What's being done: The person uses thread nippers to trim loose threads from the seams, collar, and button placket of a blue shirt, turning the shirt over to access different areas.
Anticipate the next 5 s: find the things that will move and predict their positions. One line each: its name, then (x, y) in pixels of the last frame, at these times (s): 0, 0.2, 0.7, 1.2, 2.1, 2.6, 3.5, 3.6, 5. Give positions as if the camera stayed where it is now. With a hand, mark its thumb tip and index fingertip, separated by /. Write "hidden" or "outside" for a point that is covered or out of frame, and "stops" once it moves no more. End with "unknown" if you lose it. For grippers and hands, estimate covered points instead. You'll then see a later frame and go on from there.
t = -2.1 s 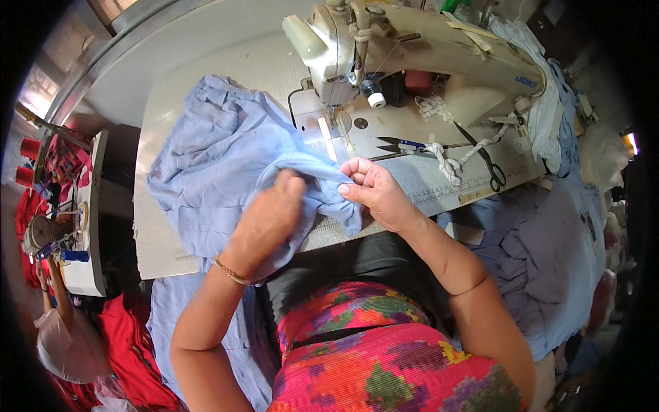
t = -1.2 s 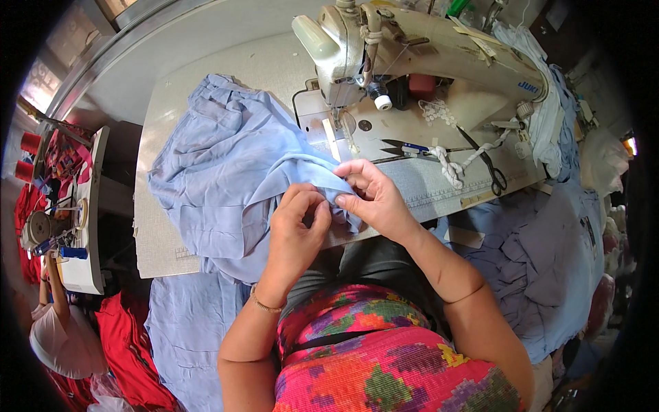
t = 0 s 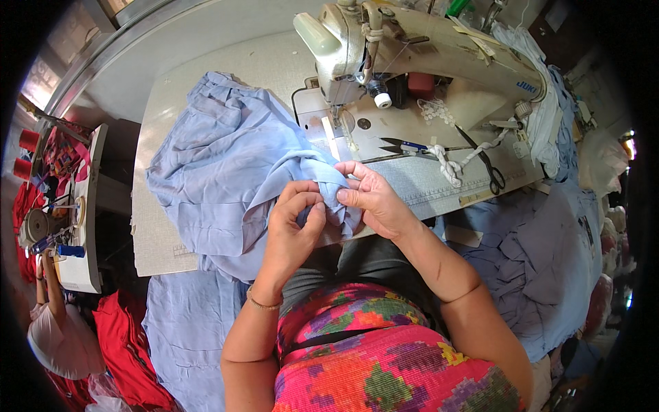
light blue shirt with dark hang tag: (239, 173) (239, 172) (238, 172) (239, 172) (231, 171) (167, 200) (117, 97) (123, 91) (214, 80)
left hand: (322, 207)/(321, 205) (325, 207)/(323, 206) (327, 214)/(323, 208) (323, 208)/(318, 204) (331, 230)/(332, 215) (230, 207)/(216, 137) unknown
right hand: (339, 193)/(332, 168) (339, 193)/(331, 168) (340, 195)/(335, 169) (335, 200)/(336, 175) (338, 199)/(331, 180) (324, 199)/(290, 218) unknown

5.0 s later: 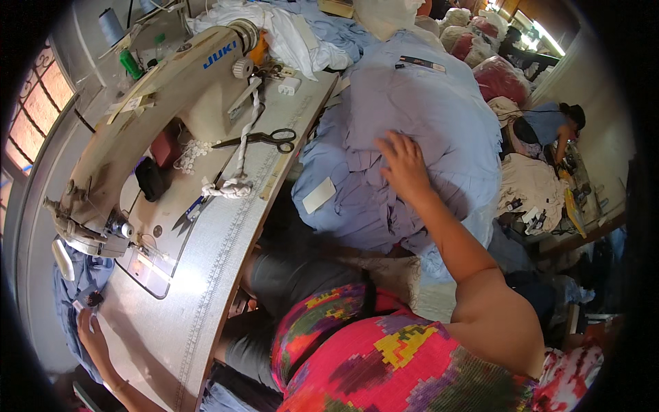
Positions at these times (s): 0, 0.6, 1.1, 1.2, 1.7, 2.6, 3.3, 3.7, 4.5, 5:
light blue shirt with dark hang tag: (80, 294) (68, 308) stops
light blue buttoned shirt: (396, 134) (398, 122) (351, 141) (348, 192) (210, 347) (188, 330) (183, 375) outside (190, 323) (186, 330)
left hand: (95, 321)/(91, 314) (191, 314)/(188, 298) (343, 207)/(340, 194) (333, 279)/(336, 265) (146, 368)/(140, 353) (155, 364)/(137, 358) outside unknown
right hand: (384, 164)/(378, 150) (412, 123)/(413, 124) (377, 227)/(360, 213) (381, 209)/(343, 186) (165, 352)/(117, 348) (194, 263)/(176, 261) (236, 333)/(195, 329) (194, 276)/(128, 273) (178, 231)/(174, 233) (178, 297)/(173, 297)

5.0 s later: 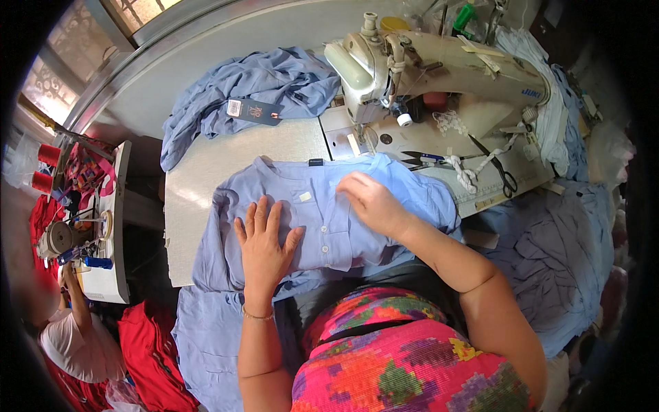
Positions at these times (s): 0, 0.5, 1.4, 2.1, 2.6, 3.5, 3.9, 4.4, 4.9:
light blue buttoned shirt: (321, 221) (323, 225) (313, 228) (278, 195) (289, 199) (265, 184) (256, 185) (260, 187) (262, 188)
black and blue thread nippers: (423, 160) (423, 160) (423, 160) (423, 160) (423, 160) (423, 160) (423, 160) (424, 162) (355, 191)
left hand: (299, 230)/(276, 205) (318, 245)/(310, 226) (242, 245)/(217, 232) (195, 85)/(187, 64) (243, 267)/(225, 263) (351, 217)/(330, 177) (328, 202)/(323, 193) (328, 198)/(338, 201) (330, 196)/(335, 207)
right hand: (347, 196)/(343, 192) (341, 197)/(338, 189) (326, 238)/(331, 210) (308, 181)/(315, 170) (316, 180)/(309, 164) (338, 202)/(317, 176) (312, 217)/(302, 194) (434, 173)/(424, 157) (364, 201)/(361, 186)

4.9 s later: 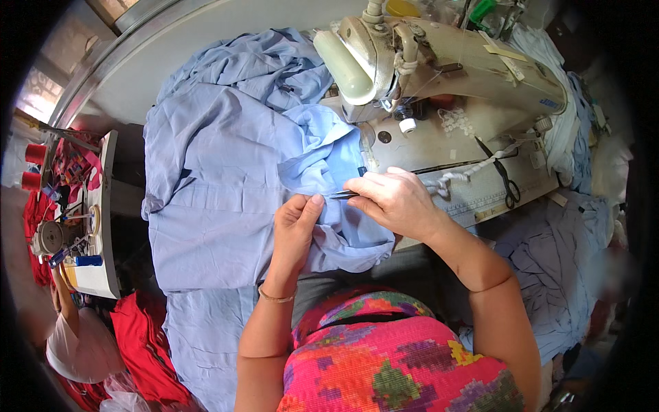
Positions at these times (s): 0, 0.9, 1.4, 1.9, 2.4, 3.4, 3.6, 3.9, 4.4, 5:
black and blue thread nippers: (345, 194) (342, 194) (348, 195) (353, 189) (341, 167) (340, 199) stops
left hand: (319, 197)/(324, 208) (319, 198)/(326, 208) (319, 196)/(323, 212) (325, 202)/(327, 213) (330, 209)/(328, 207) stops
right hand: (354, 204)/(352, 188) (356, 203)/(351, 188) (349, 203)/(345, 190) (348, 202)/(343, 182) (326, 187)/(323, 164) (351, 208)/(346, 194) (352, 210)/(348, 195) (354, 209)/(348, 195) (361, 206)/(350, 193) (362, 207)/(349, 193)

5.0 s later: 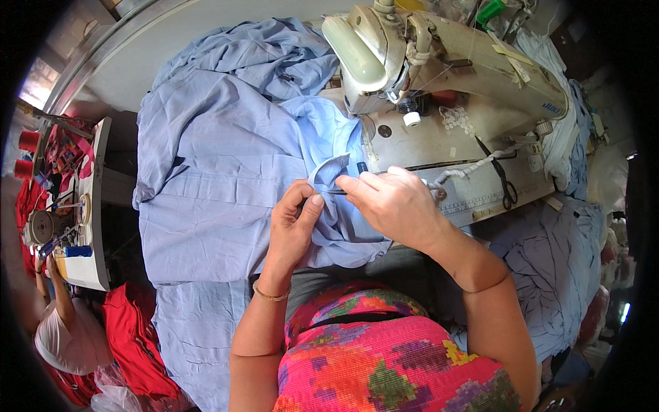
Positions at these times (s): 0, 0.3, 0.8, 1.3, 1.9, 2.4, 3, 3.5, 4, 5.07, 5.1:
right hand: (361, 199)/(349, 184) (359, 199)/(348, 187) (345, 200)/(339, 186) (347, 199)/(343, 185) (350, 200)/(350, 189) (341, 207)/(335, 199) (337, 204)/(340, 193) (336, 203)/(343, 198) (337, 201)/(343, 195) stops

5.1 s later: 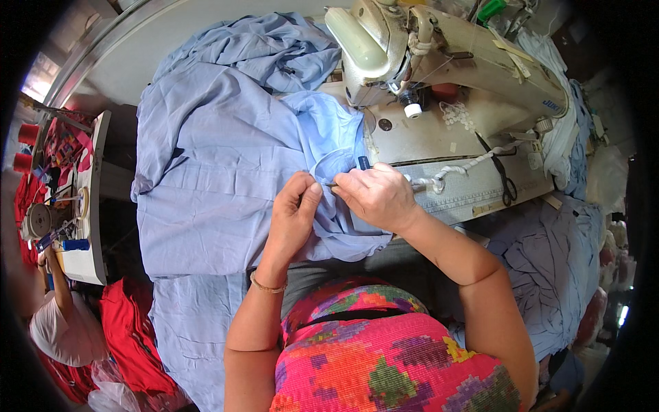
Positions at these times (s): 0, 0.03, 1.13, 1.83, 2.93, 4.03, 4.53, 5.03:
left hand: (319, 187)/(312, 197) (319, 187)/(312, 197) (318, 187)/(313, 198) (318, 183)/(318, 195) (317, 187)/(316, 198) (314, 187)/(319, 187) stops

